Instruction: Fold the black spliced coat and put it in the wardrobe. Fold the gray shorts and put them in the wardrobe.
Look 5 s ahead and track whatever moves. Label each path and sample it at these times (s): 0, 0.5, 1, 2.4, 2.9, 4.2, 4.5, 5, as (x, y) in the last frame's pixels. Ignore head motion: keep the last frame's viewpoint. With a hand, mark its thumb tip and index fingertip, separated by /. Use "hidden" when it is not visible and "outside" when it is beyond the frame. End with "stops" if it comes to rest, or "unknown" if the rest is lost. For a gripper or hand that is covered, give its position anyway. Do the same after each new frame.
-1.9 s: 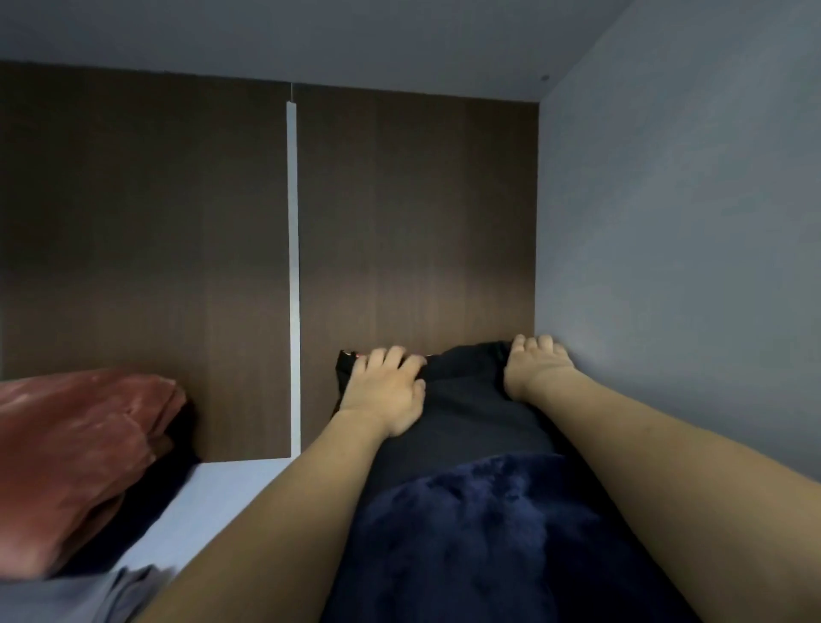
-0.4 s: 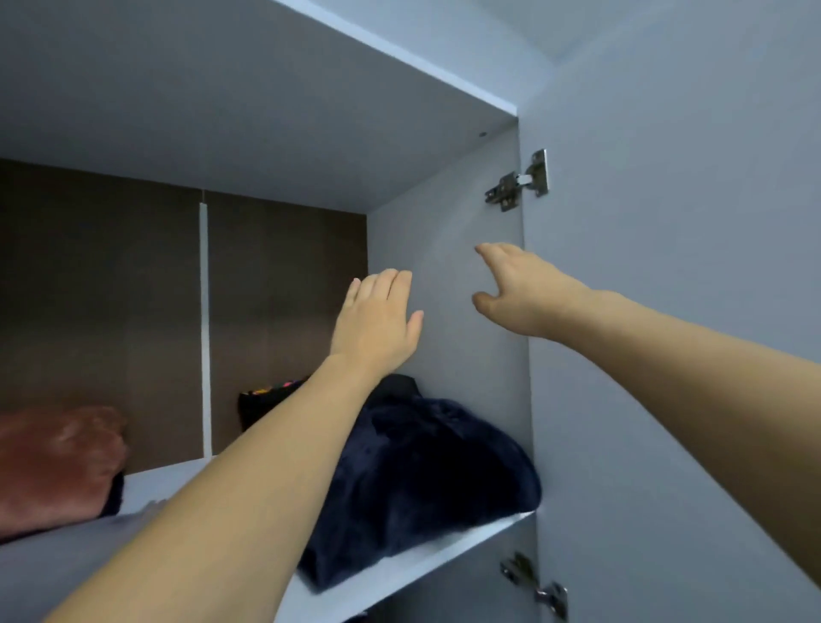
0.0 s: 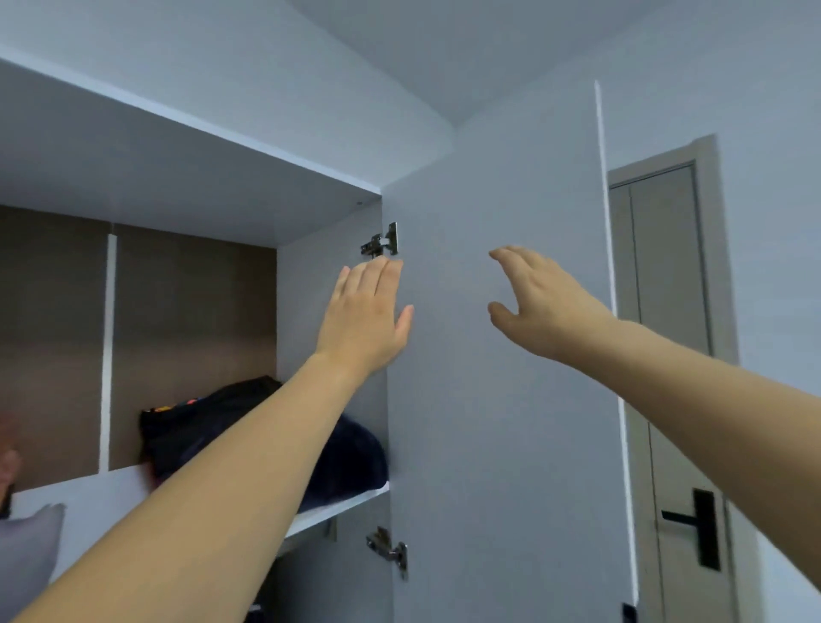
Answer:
left hand: (405, 307)/(393, 263) (742, 265)/(715, 197) outside unknown
right hand: (491, 300)/(497, 246) outside outside unknown

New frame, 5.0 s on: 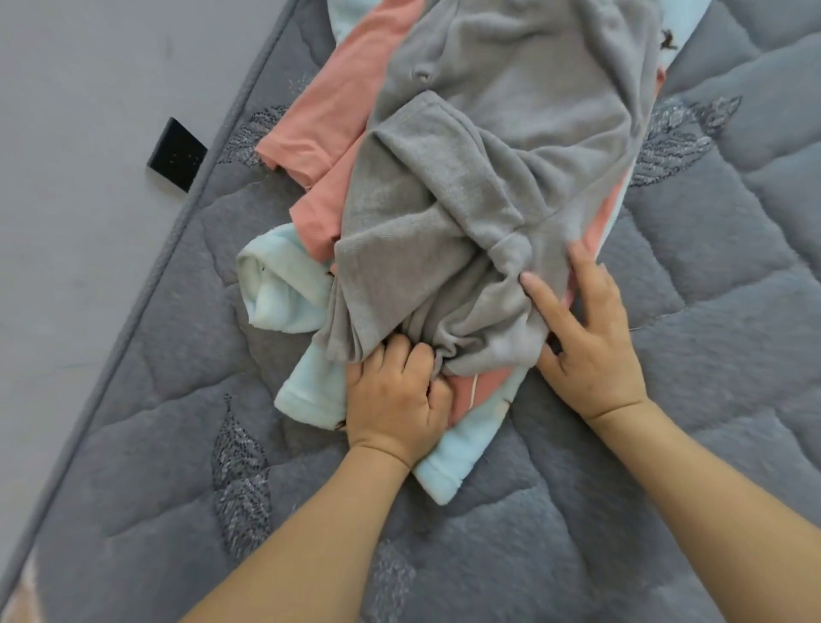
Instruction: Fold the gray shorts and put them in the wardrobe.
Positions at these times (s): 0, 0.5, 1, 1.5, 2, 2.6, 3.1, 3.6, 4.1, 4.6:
gray shorts: (488, 180) (489, 226) outside outside outside hidden outside outside outside hidden
left hand: (430, 370)/(417, 369) (440, 411)/(419, 410) outside outside outside/(637, 584) unknown
right hand: (525, 321)/(530, 270) (571, 398)/(567, 375) outside outside outside/(769, 549) unknown

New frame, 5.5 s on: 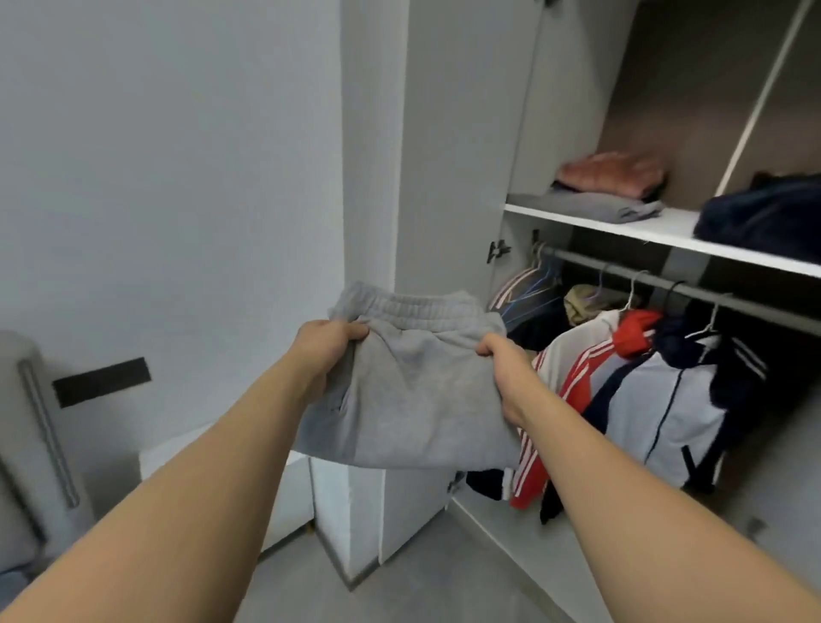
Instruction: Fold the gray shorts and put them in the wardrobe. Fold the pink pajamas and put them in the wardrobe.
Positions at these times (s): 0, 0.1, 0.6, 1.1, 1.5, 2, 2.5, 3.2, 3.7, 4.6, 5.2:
gray shorts: (413, 383) (438, 342) (571, 207) (612, 123) (586, 198) (591, 191) (563, 169) (563, 169) hidden hidden hidden
left hand: (368, 329)/(363, 333) (399, 283)/(395, 289) (545, 163)/(541, 167) (599, 78)/(586, 88) (572, 185)/(558, 193) (574, 168)/(564, 167) (685, 143)/(685, 130) (820, 158)/outside unknown
right hand: (474, 352)/(470, 352) (499, 313)/(493, 316) (640, 193)/(633, 198) (680, 96)/(672, 105) (634, 199)/(642, 196) (651, 183)/(668, 181) (741, 164)/(774, 140) outside unknown

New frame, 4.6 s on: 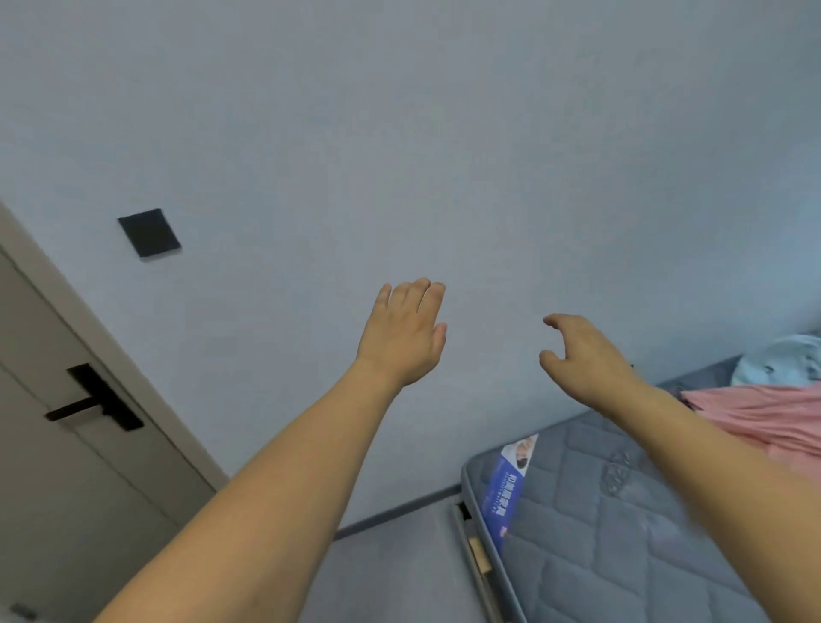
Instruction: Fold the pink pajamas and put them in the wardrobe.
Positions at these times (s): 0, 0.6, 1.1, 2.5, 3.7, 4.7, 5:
pink pajama shirt: (770, 417) (770, 417) (770, 417) outside outside outside outside
left hand: (439, 325)/(434, 287) (660, 413)/(660, 398) (730, 483)/(732, 473) outside (795, 585)/(795, 583) outside (796, 597)/(781, 564)
right hand: (544, 351)/(547, 317) (750, 465)/(761, 452) (774, 522)/(795, 510) outside outside outside outside

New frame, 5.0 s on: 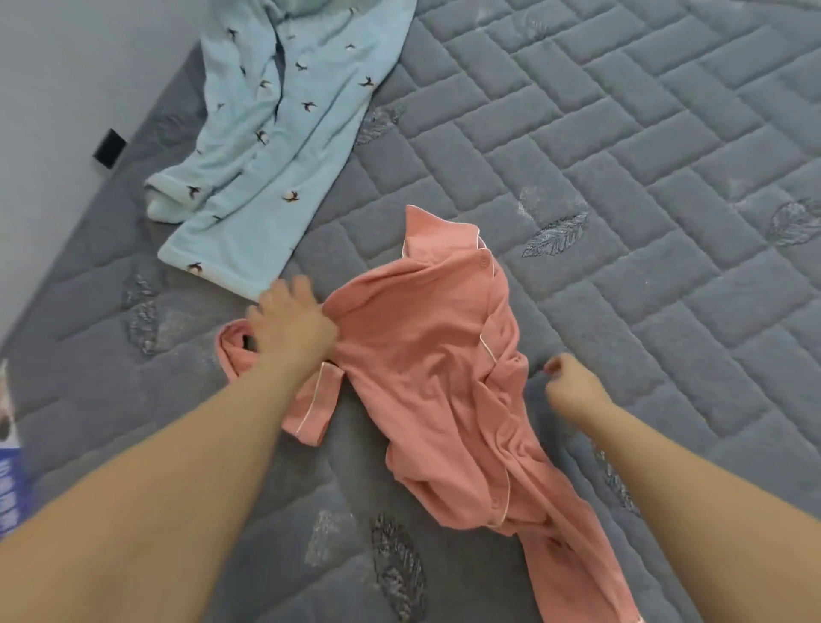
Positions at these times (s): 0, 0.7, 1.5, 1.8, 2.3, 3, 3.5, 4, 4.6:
pink pajama shirt: (436, 372) (480, 375) (484, 376) (487, 362) (496, 335) (496, 340) (504, 342) (531, 377) (549, 486)
left hand: (319, 320)/(296, 293) (441, 392)/(458, 341) (445, 254)/(436, 268) (435, 227)/(451, 216) (462, 219)/(430, 203) (466, 221)/(435, 198) (432, 391)/(378, 371) (465, 470)/(457, 456) outside
right hand: (554, 385)/(545, 378) (690, 410)/(695, 411) (522, 313)/(544, 323) (538, 307)/(526, 316) (559, 258)/(576, 243) (558, 263)/(576, 240) (557, 391)/(610, 354) (638, 484)/(629, 487) outside

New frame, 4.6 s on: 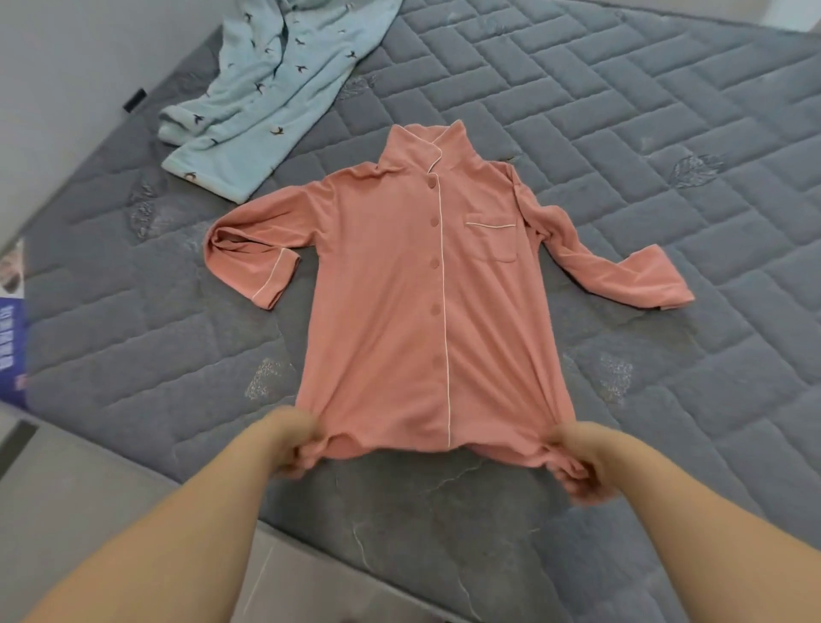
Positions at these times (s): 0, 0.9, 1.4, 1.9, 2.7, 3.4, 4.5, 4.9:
pink pajama shirt: (434, 295) (418, 268) (363, 202) (421, 248) (431, 241) (441, 276) (488, 237) (497, 226)
left hand: (320, 434)/(324, 438) (256, 261)/(255, 274) (98, 211)/(104, 211) (367, 168)/(357, 160) (396, 169)/(385, 165) (449, 203)/(458, 203) (621, 250)/(623, 226) (621, 251)/(621, 226)
right hand: (547, 446)/(551, 465) (312, 255)/(318, 230) (259, 228)/(269, 230) (440, 160)/(474, 144) (468, 161)/(468, 159) (570, 245)/(593, 219) (750, 271)/(759, 280) (724, 348)/(727, 330)

